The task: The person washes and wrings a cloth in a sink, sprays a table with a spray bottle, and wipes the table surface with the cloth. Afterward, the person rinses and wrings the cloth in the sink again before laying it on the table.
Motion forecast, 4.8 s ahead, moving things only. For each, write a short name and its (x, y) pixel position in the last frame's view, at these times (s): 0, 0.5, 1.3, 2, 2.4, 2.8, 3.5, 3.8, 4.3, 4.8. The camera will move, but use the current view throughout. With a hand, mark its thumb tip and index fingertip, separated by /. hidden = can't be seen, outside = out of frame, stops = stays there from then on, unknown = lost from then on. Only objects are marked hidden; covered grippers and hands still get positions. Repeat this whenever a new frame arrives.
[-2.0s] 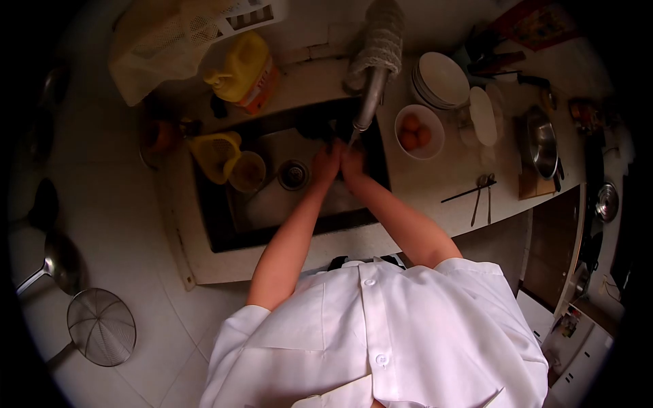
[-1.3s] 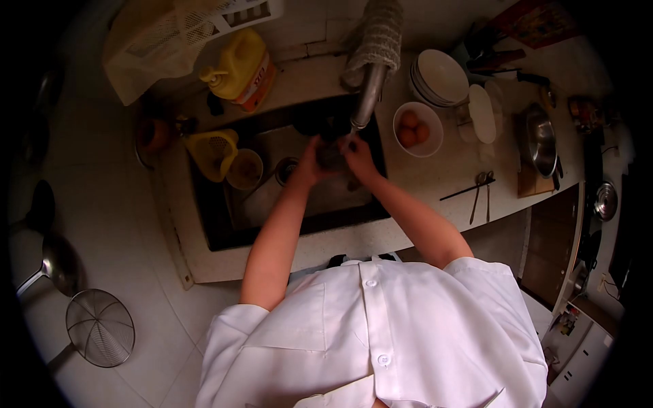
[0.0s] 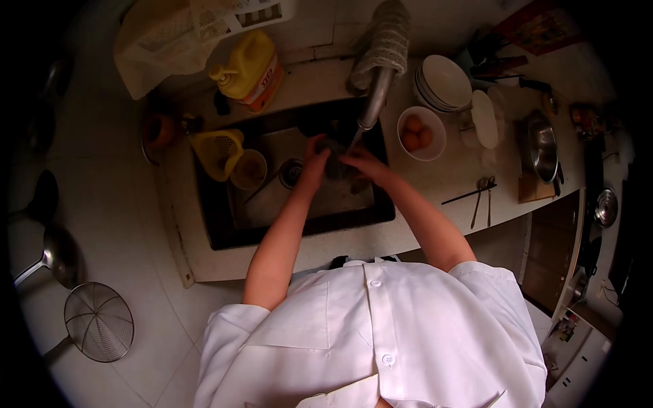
gray striped cloth: (335, 161) (339, 161) (346, 158) (339, 172) (343, 158) (345, 172) (339, 171) (343, 162) (345, 167) (340, 162)
left hand: (329, 154)/(324, 136) (336, 174)/(329, 148) (351, 156)/(345, 144) (332, 145)/(338, 149) (340, 153)/(350, 154) (344, 155)/(345, 151) (323, 154)/(330, 153) (339, 149)/(346, 156) (340, 152)/(340, 151) (334, 176)/(319, 156)
right hand: (345, 159)/(345, 157) (347, 145)/(344, 141) (346, 147)/(331, 153) (340, 152)/(341, 157) (338, 151)/(344, 149) (341, 152)/(342, 155) (349, 150)/(348, 150) (342, 150)/(344, 148) (345, 164)/(340, 155) (351, 152)/(350, 144)

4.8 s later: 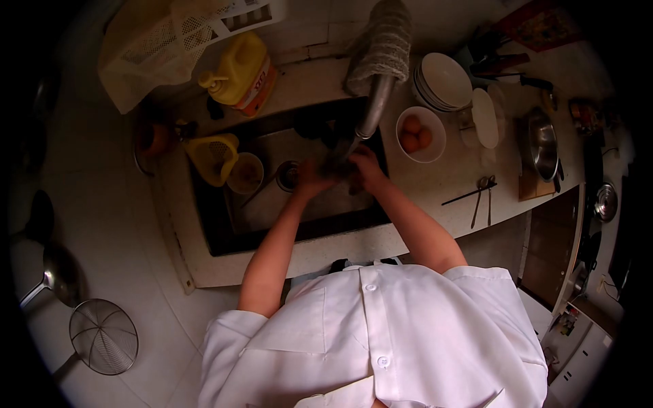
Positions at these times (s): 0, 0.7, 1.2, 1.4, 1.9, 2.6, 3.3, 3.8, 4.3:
gray striped cloth: (338, 164) (344, 165) (339, 175) (338, 171) (348, 169) (348, 170) (344, 180) (337, 193) (330, 190)
metal faucet handle: hidden hidden hidden hidden (385, 103) (372, 97) (380, 93) (385, 90) (385, 90)
left hand: (331, 179)/(316, 159) (347, 175)/(335, 163) (343, 153)/(339, 150) (335, 147)/(338, 149) (341, 149)/(348, 150) (334, 149)/(339, 151) (346, 172)/(338, 170) (324, 175)/(324, 167) (330, 198)/(332, 194)
right hand: (348, 154)/(347, 146) (351, 153)/(335, 155) (339, 164)/(332, 170) (338, 164)/(341, 165) (378, 97)/(374, 98) (388, 83)/(371, 87) (335, 155)/(327, 165) (334, 165)/(329, 173) (327, 167)/(325, 154)

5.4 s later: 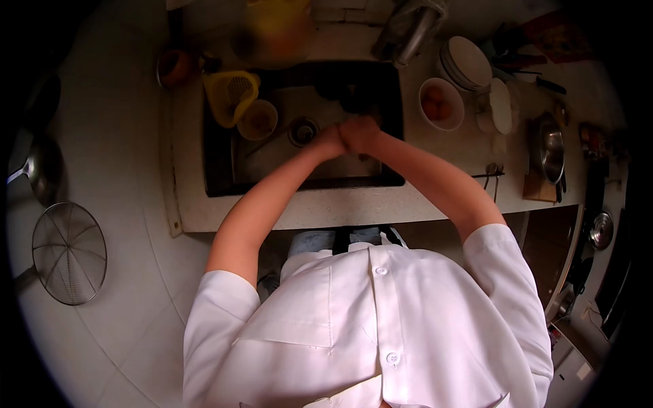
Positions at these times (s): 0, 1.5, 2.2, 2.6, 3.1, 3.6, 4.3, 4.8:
gray striped cloth: (347, 143) (454, 189) (476, 324) (468, 350) (450, 376) (433, 403) outside outside
left hand: (351, 149)/(350, 139) (460, 202)/(457, 185) (484, 319)/(479, 316) (487, 346)/(483, 344) (459, 381)/(457, 379) (434, 405)/(432, 405) outside outside
right hand: (347, 144)/(350, 137) (460, 198)/(461, 188) (467, 332)/(472, 329) (445, 360)/(449, 359) (439, 380)/(440, 380) (426, 403)/(425, 405) outside outside

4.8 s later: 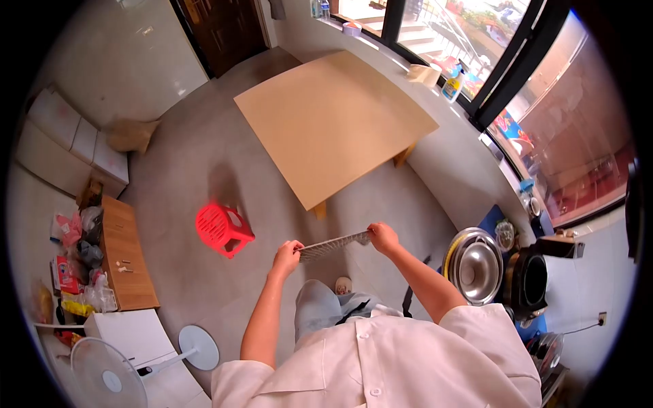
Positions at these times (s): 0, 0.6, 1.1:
gray striped cloth: (334, 245) (308, 170) (307, 146)
left hand: (299, 250)/(301, 248) (280, 168)/(282, 167) (280, 153)/(283, 151)
right hand: (370, 232)/(369, 230) (338, 149)/(337, 149) (333, 134)/(330, 134)

